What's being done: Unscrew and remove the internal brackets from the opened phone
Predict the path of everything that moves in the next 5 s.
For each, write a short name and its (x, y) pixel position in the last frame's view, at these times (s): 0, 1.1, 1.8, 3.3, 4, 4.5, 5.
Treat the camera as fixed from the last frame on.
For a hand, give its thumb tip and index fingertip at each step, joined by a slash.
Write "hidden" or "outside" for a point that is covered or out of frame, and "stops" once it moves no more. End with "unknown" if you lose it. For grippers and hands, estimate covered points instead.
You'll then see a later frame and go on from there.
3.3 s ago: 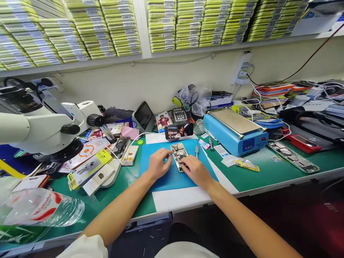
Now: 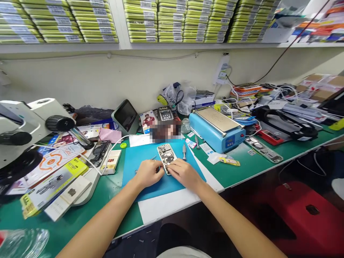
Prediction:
right hand: (165, 175)/(163, 166) (164, 173)/(162, 165) (165, 171)/(163, 164) (165, 168)/(163, 161) (163, 166)/(161, 160) (163, 167)/(161, 160) (167, 163)/(165, 155)

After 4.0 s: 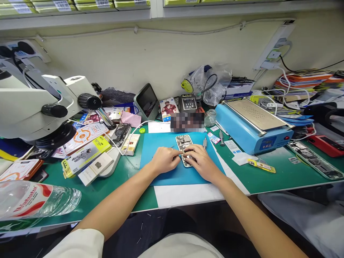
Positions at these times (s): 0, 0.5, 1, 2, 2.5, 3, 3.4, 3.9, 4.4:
right hand: (183, 159)/(181, 152) (183, 159)/(181, 152) (188, 156)/(187, 148) (189, 153)/(188, 149) unknown

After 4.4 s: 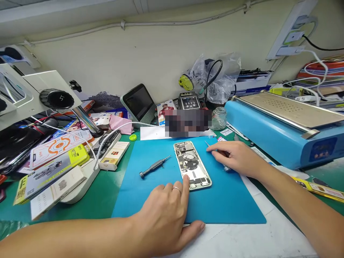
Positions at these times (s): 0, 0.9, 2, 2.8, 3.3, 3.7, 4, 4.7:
dark gray precision screwdriver: (154, 166) (154, 166) (154, 166) (154, 166) (154, 166) (151, 169) (153, 148) (216, 131)
silver precision screwdriver: (217, 155) (215, 159) (206, 157) stops
left hand: (201, 224)/(189, 179) (199, 225)/(190, 179) (200, 223)/(190, 180) (202, 225)/(191, 178) (206, 224)/(190, 175) (208, 224)/(184, 196) (207, 225)/(189, 173) (196, 227)/(186, 183)
right hand: (212, 151)/(205, 152) (207, 152)/(205, 158) (229, 136)/(224, 137) (205, 150)/(210, 156) (201, 151)/(200, 154) (157, 161)/(155, 167) (156, 150)/(150, 151) (213, 131)/(220, 114)

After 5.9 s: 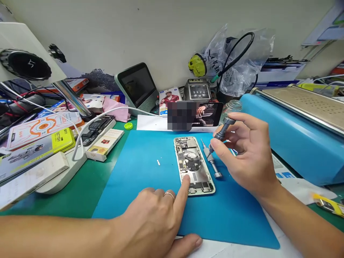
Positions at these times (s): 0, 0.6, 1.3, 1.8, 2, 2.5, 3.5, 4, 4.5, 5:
dark gray precision screwdriver: (220, 135) (198, 154) (197, 154) (214, 139) (231, 129) (234, 125) (265, 126) (272, 125) (275, 122) (272, 128)
left hand: (196, 238)/(188, 178) (198, 240)/(187, 177) (199, 242)/(188, 177) (201, 242)/(187, 176) (199, 240)/(187, 177) (196, 235)/(192, 178) (190, 228)/(197, 185) (202, 228)/(196, 176) (188, 227)/(195, 187) (189, 228)/(195, 187)
right hand: (212, 140)/(227, 115) (192, 161)/(201, 137) (190, 162)/(198, 138) (201, 145)/(217, 113) (213, 131)/(235, 103) (224, 124)/(243, 102) (274, 103)/(253, 108) (256, 109)/(253, 108) (251, 111)/(254, 108) (290, 99)/(260, 111)

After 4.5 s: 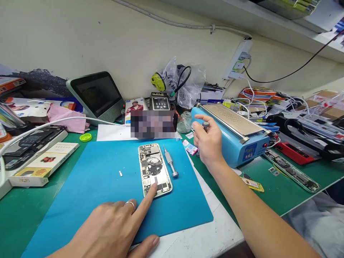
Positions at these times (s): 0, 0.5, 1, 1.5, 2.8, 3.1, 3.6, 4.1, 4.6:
dark gray precision screwdriver: (205, 128) (202, 132) (204, 128) (206, 130) (199, 131) (194, 128) (188, 136) (186, 138) (186, 141)
left hand: (148, 229)/(156, 188) (149, 229)/(156, 188) (149, 229)/(156, 188) (150, 229)/(156, 188) (152, 234)/(156, 187) (151, 237)/(156, 188) (154, 232)/(157, 189) stops
right hand: (191, 120)/(194, 118) (206, 113)/(196, 120) (189, 123)/(195, 121) (196, 119)/(198, 121) (185, 125)/(190, 123) (188, 126)/(190, 119) (192, 122)/(183, 122) (186, 128)/(176, 136) (191, 131)/(176, 143)

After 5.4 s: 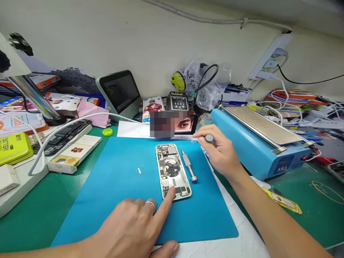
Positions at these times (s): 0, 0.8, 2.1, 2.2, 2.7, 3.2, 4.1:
dark gray precision screwdriver: (209, 140) (195, 169) (189, 158) (189, 158) (189, 158) (189, 158) hidden
left hand: (169, 241)/(174, 191) (171, 237)/(173, 192) (176, 242)/(178, 194) (176, 242)/(178, 194) (175, 242)/(177, 194) (176, 244)/(179, 195) (175, 247)/(177, 195)
right hand: (198, 135)/(195, 136) (204, 172)/(187, 167) (193, 177)/(190, 176) (193, 177)/(190, 176) (191, 176)/(189, 175) (192, 177)/(189, 177) (165, 168)/(164, 174)

